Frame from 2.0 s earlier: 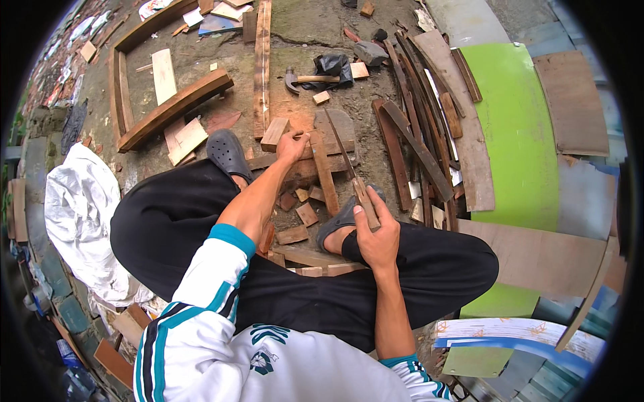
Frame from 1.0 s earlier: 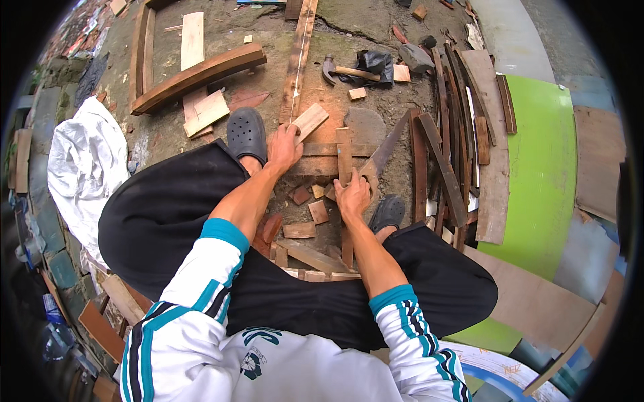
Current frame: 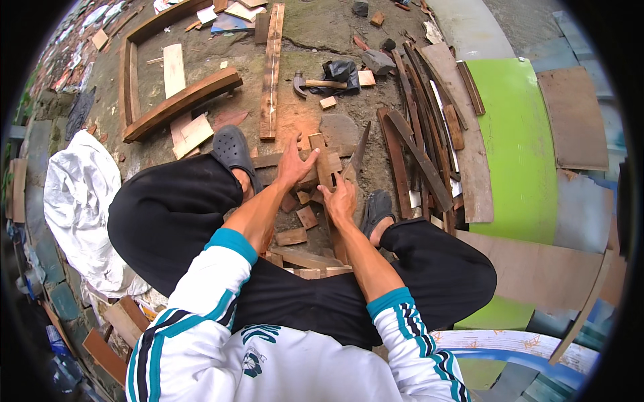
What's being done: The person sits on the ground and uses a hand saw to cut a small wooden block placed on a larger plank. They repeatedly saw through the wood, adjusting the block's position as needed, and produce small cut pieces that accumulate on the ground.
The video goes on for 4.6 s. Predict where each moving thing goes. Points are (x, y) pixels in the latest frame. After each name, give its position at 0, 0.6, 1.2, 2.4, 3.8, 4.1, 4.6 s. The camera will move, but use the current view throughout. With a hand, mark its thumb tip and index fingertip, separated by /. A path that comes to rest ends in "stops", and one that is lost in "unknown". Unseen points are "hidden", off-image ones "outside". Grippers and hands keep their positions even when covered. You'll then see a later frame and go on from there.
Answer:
hand saw with wooden handle: (356, 163) (343, 117) (334, 176) (337, 199) (337, 193) (331, 159) (327, 160)
left hand: (318, 155)/(302, 136) (324, 155)/(312, 134) (311, 141)/(306, 138) stops
right hand: (323, 186)/(337, 173) (352, 132)/(360, 125) (342, 213)/(353, 195) (343, 232)/(351, 213) (342, 226)/(350, 207) (338, 193)/(345, 176) (332, 187)/(338, 172)

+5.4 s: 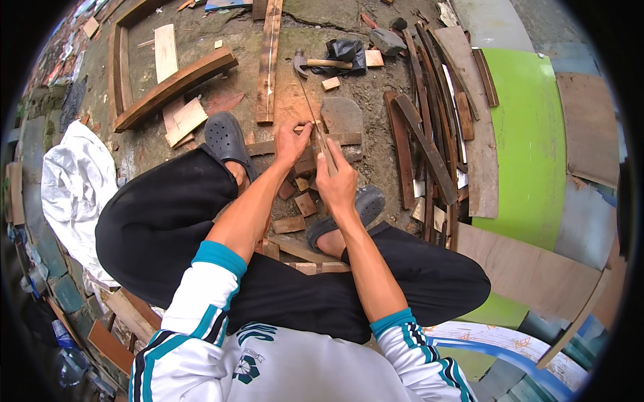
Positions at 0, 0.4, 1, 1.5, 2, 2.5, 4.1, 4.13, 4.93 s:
hand saw with wooden handle: (318, 129) (317, 146) (312, 111) (314, 113) (310, 118) (312, 131) (328, 196) (326, 190) (315, 153)
small thin pale wood piece: (303, 128) (298, 129) (302, 130) (304, 130) (300, 131) (299, 131) (291, 134) (292, 135) (298, 130)
left hand: (311, 125)/(308, 124) (308, 124)/(304, 124) (311, 127)/(307, 127) (310, 127)/(307, 128) (308, 127)/(305, 128) (306, 127)/(303, 128) (296, 129)/(292, 131) stops
right hand: (324, 161)/(331, 147) (325, 176)/(334, 160) (320, 137)/(328, 124) (320, 143)/(329, 129) (320, 149)/(328, 137) (320, 167)/(328, 152) (332, 229)/(341, 208) (335, 235)/(344, 215) (322, 192)/(329, 174)

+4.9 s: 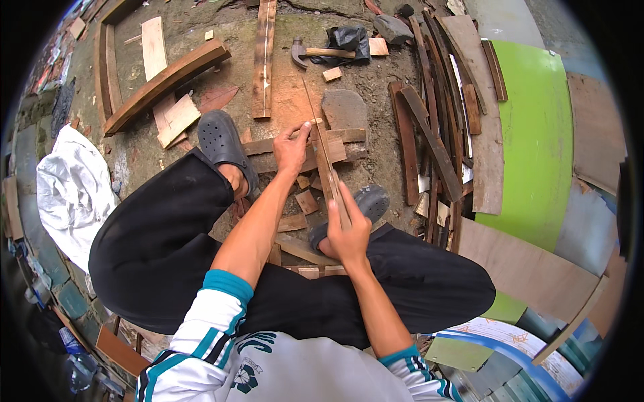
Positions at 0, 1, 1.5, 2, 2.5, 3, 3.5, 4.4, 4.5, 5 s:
hand saw with wooden handle: (326, 157) (330, 170) (333, 180) (334, 190) (335, 193) (339, 196) (342, 202) (335, 193) (336, 196) (335, 182)
right hand: (332, 201)/(340, 181) (338, 219)/(345, 197) (342, 237)/(349, 214) (344, 245)/(351, 222) (345, 251)/(353, 228) (351, 256)/(358, 234) (357, 262)/(362, 239) (344, 250)/(355, 227) (344, 248)/(354, 226) (347, 238)/(355, 216)

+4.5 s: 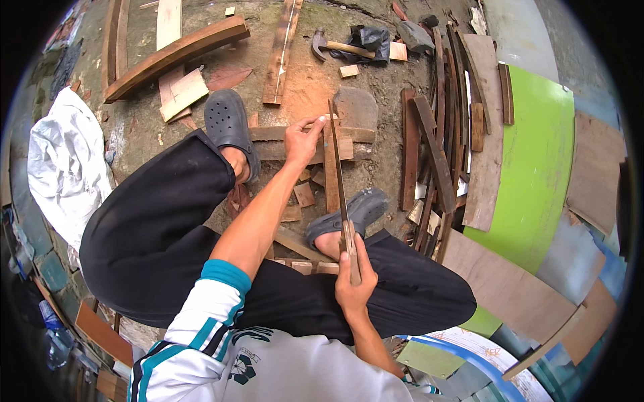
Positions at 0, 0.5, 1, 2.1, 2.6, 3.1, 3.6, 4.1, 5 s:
hand saw with wooden handle: (341, 193) (341, 179) (337, 155) (341, 112) (345, 118) (341, 106) (343, 108) (343, 110) (337, 180)
small thin pale wood piece: (322, 119) (320, 118) (319, 118) (321, 120) (322, 118) (324, 118) (326, 120) (327, 120) (309, 113)
left hand: (325, 118)/(322, 119) (321, 116)/(318, 117) (322, 118)/(320, 120) (327, 116)/(323, 116) (331, 112)/(327, 113) (331, 114)/(327, 117) (337, 114)/(333, 115) (339, 115)/(334, 117) (313, 113)/(312, 111)
right hand: (343, 246)/(356, 225) (346, 236)/(357, 215) (337, 205)/(346, 186) (338, 142)/(350, 128) (344, 131)/(354, 115) (343, 128)/(351, 115) (348, 129)/(356, 115) (346, 130)/(358, 123) (336, 208)/(347, 184)

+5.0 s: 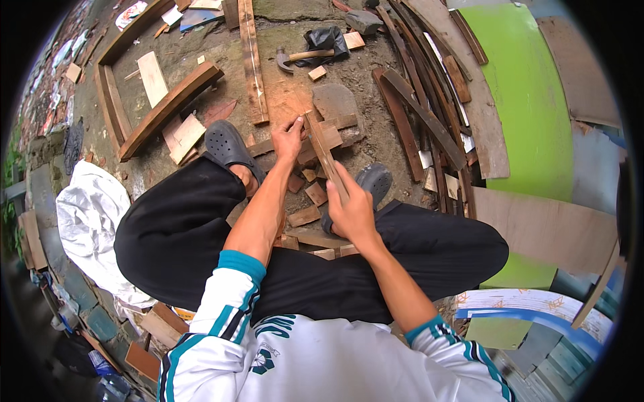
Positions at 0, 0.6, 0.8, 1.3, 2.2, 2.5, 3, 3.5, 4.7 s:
hand saw with wooden handle: (326, 159) (395, 198) (423, 189) (391, 180) (337, 163) (343, 175) (315, 112) (320, 117) (326, 141)
left hand: (300, 119)/(300, 118) (293, 109)/(288, 107) (341, 159)/(351, 136) (285, 96)/(272, 70) (307, 118)/(303, 116) (310, 115)/(305, 114) (312, 114)/(308, 118) (313, 117)/(311, 123) (310, 118)/(307, 123)
right hand: (332, 183)/(336, 160) (414, 250)/(419, 231) (426, 234)/(433, 215) (395, 231)/(410, 202) (355, 214)/(362, 186) (363, 223)/(366, 200) (331, 141)/(333, 133) (335, 138)/(335, 134) (343, 166)/(344, 161)

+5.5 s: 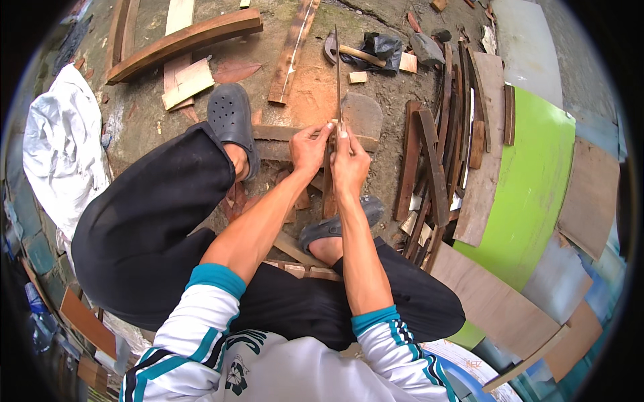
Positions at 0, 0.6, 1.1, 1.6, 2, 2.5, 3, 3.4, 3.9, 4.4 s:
hand saw with wooden handle: (339, 106) (333, 138) (333, 143) (331, 151) (337, 102) (336, 104) (334, 113) (354, 125) (390, 225) (390, 215)
left hand: (331, 125)/(326, 127) (324, 122)/(320, 125) (323, 119)/(320, 122) (320, 124)/(317, 126) (330, 123)/(328, 125) (326, 125)/(324, 129) (326, 121)/(323, 126) (322, 115)/(327, 124) (314, 145)/(309, 124) (310, 95)/(305, 61)
right hand: (345, 133)/(346, 129) (337, 172)/(338, 168) (338, 178)/(335, 178) (340, 188)/(334, 188) (345, 126)/(341, 128) (343, 128)/(342, 132) (341, 135)/(342, 136) (343, 132)/(343, 134) (381, 272)/(386, 254) (372, 267)/(394, 244)

